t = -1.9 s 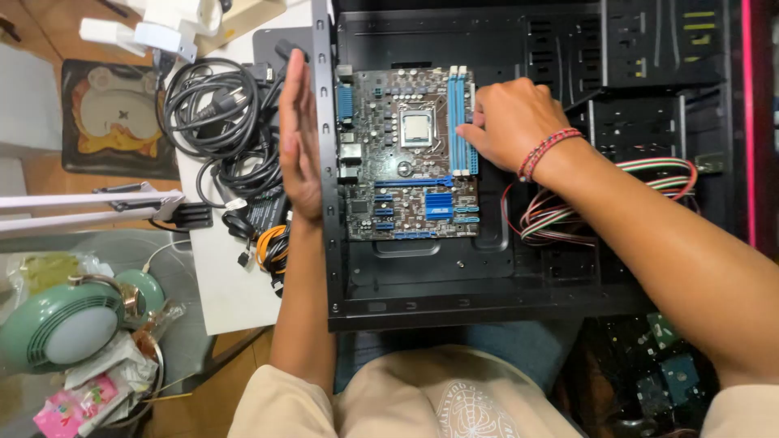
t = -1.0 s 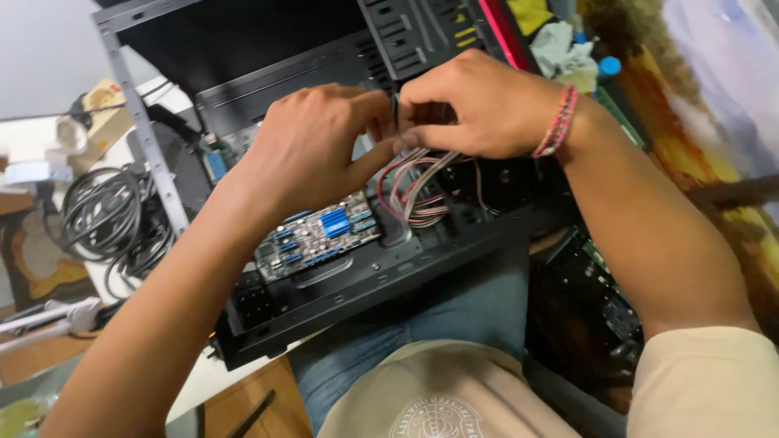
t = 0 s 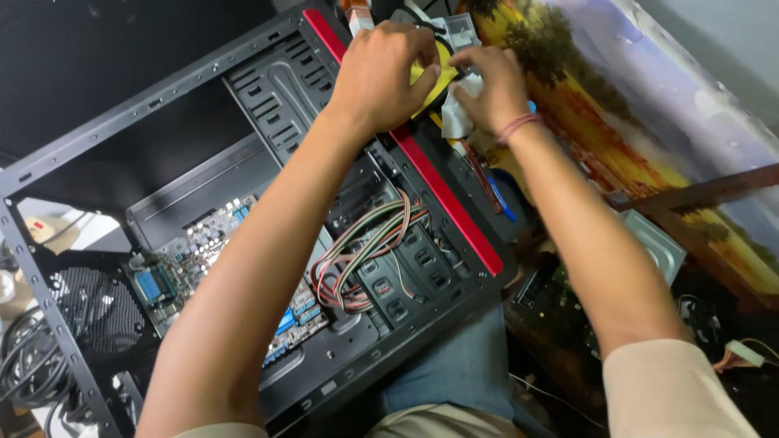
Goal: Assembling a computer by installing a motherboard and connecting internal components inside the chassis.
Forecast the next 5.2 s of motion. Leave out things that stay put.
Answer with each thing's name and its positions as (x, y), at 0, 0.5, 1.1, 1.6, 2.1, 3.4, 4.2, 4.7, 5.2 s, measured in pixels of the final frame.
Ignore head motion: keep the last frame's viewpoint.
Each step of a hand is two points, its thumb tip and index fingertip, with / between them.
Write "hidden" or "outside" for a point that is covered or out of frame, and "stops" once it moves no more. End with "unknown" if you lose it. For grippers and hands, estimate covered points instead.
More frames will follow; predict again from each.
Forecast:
blue-handled screwdriver: hidden hidden hidden hidden hidden hidden (526, 72) (487, 35) (487, 33)
crumpled white tissue: (456, 112) (437, 143) stops
yellow and black cloth: (436, 73) (427, 72) (382, 47) hidden hidden (365, 44) stops
left hand: (436, 68)/(426, 63) (435, 83)/(433, 17) (352, 4)/outside (417, 65)/(378, 42) (442, 83)/(408, 67) (435, 155)/(434, 140) (442, 92)/(429, 92) (437, 81)/(415, 79) (430, 68)/(417, 76)
right hand: (453, 88)/(453, 65) (439, 68)/(435, 55) (456, 158)/(451, 149) (526, 139)/(529, 133) (515, 175)/(528, 153) (468, 194)/(465, 173) (505, 70)/(511, 62) (471, 45)/(481, 34) (476, 32)/(478, 22)

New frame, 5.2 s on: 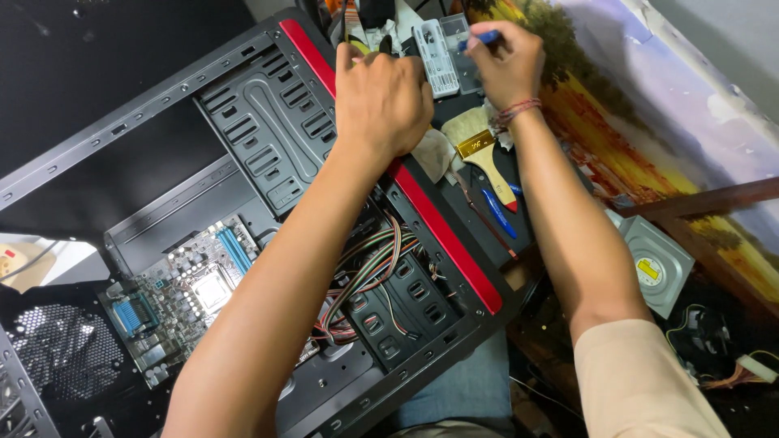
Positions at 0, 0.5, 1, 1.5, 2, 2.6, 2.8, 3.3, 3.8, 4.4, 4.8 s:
blue-handled screwdriver: (482, 40) (457, 45) (466, 39) (456, 38) (459, 29) (475, 110) (439, 166) (210, 321) (42, 344) (109, 340) (127, 328)
left hand: (423, 83)/(409, 91) (423, 84)/(409, 91) (422, 83)/(407, 91) (422, 83)/(410, 90) (420, 89)/(399, 84) (433, 140)/(412, 88) (391, 186)/(374, 164) (148, 344)/(130, 336) (67, 361)/(16, 352) (112, 345)/(56, 314) (104, 333)/(64, 302)
right hand: (471, 39)/(473, 29) (444, 50)/(448, 40) (456, 40)/(459, 30) (445, 43)/(447, 32) (449, 34)/(451, 21) (476, 115)/(472, 92) (442, 174)/(437, 146) (184, 308)/(203, 300) (54, 376)/(24, 363) (105, 357)/(82, 350) (104, 348)/(100, 336)

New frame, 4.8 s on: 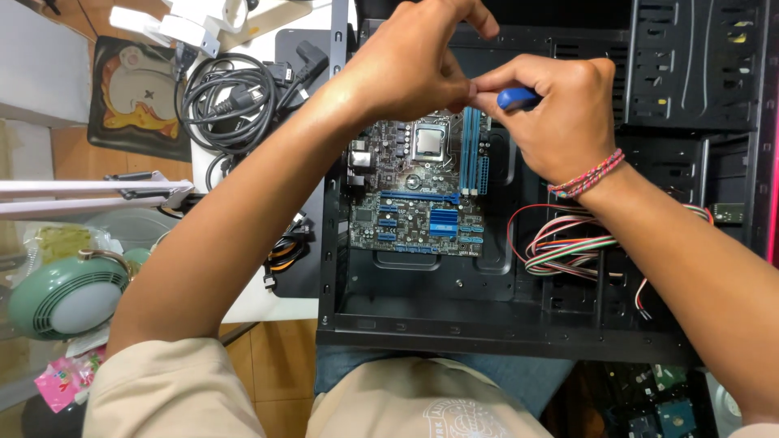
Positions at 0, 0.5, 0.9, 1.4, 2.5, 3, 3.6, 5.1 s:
blue-handled screwdriver: (511, 97) (485, 134) (484, 136) (482, 135) (481, 144) (487, 143) (487, 141) (502, 138)
left hand: (462, 84)/(481, 29) (422, 56)/(429, 47) (409, 23)/(428, 18) (414, 35)/(432, 32) (476, 71)/(473, 70) (465, 86)/(467, 83) (434, 136)/(427, 133) (450, 147)/(446, 139)
right hand: (471, 97)/(483, 84) (493, 141)/(504, 127) (476, 145)/(491, 138) (471, 143)/(483, 137) (474, 153)/(488, 144) (476, 150)/(486, 139) (474, 148)/(482, 143) (489, 152)/(491, 145)

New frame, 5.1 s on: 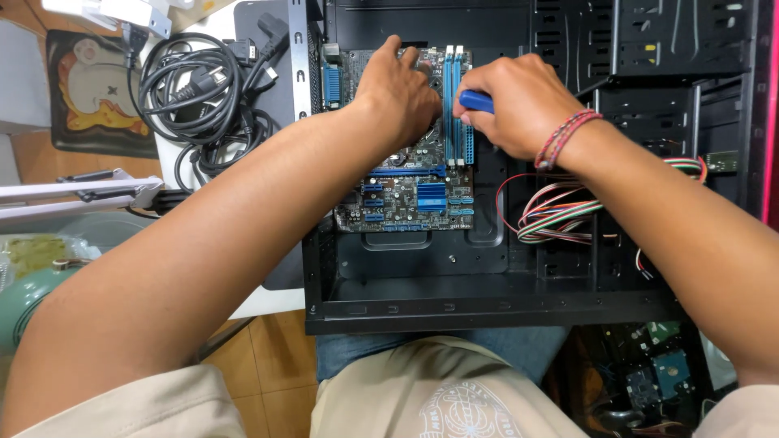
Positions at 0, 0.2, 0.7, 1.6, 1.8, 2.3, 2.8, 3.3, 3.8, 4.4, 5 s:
blue-handled screwdriver: (475, 101) (483, 107) (442, 174) (433, 173) (434, 170) hidden hidden hidden hidden (472, 115) (481, 149)
left hand: (422, 117)/(418, 109) (424, 115)/(414, 105) (422, 106)/(420, 93) (402, 133)/(419, 100) (402, 133)/(418, 99) (401, 129)/(416, 110) (402, 131)/(418, 109) (399, 127)/(415, 106) (401, 127)/(418, 102) (412, 125)/(426, 100) (413, 127)/(412, 106)
right hand: (463, 117)/(464, 110) (467, 134)/(478, 118) (464, 177)/(452, 164) (444, 185)/(420, 174) (448, 180)/(424, 168) (446, 174)/(416, 160) (448, 178)/(418, 164) (443, 180)/(420, 168) (468, 170)/(437, 151) (462, 129)/(472, 114) (487, 156)/(483, 137)

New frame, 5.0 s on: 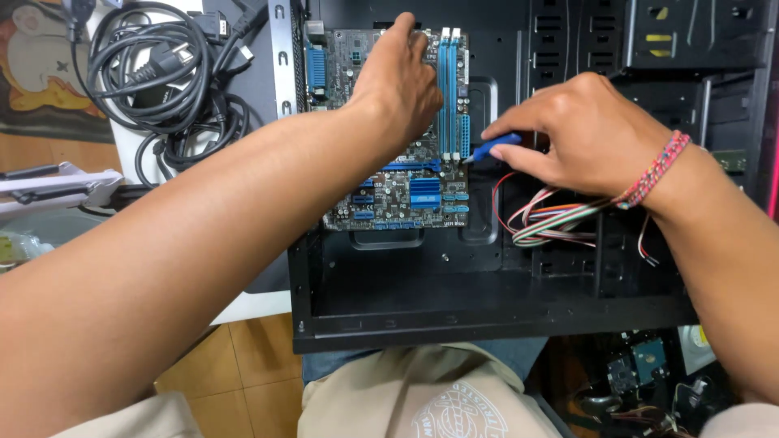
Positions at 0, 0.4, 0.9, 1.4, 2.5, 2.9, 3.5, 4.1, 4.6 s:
blue-handled screwdriver: (492, 148) (480, 161) (478, 161) (477, 157) (477, 155) (474, 158) (465, 159) (447, 155) (454, 160)
left hand: (412, 119)/(410, 94) (389, 126)/(416, 90) (400, 121)/(422, 92) (397, 122)/(416, 92) (388, 127)/(419, 88) (395, 126)/(421, 91) (390, 128)/(419, 90) (403, 119)/(426, 88) (398, 117)/(426, 87)
right hand: (499, 157)/(495, 135) (494, 173)/(479, 151) (493, 172)/(479, 152) (492, 171)/(477, 149) (489, 169)/(474, 150) (484, 171)/(475, 150) (469, 169)/(472, 155) (448, 165)/(474, 159) (461, 171)/(468, 158)

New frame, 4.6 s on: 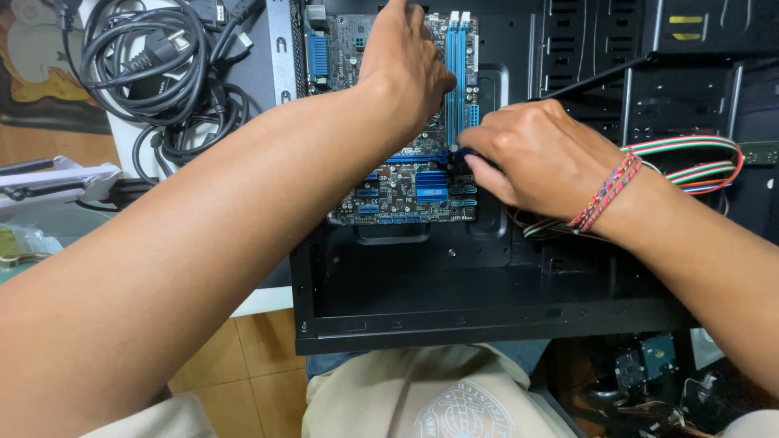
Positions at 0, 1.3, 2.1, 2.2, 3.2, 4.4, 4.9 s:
left hand: (405, 108)/(433, 76) (420, 97)/(420, 79) (426, 90)/(425, 75) (425, 89)/(424, 78) stops
right hand: (470, 166)/(478, 152) (468, 148)/(478, 136) (478, 165)/(484, 146) (475, 160)/(483, 145) (471, 155)/(493, 145) (463, 150)/(477, 137) (472, 159)/(493, 138)

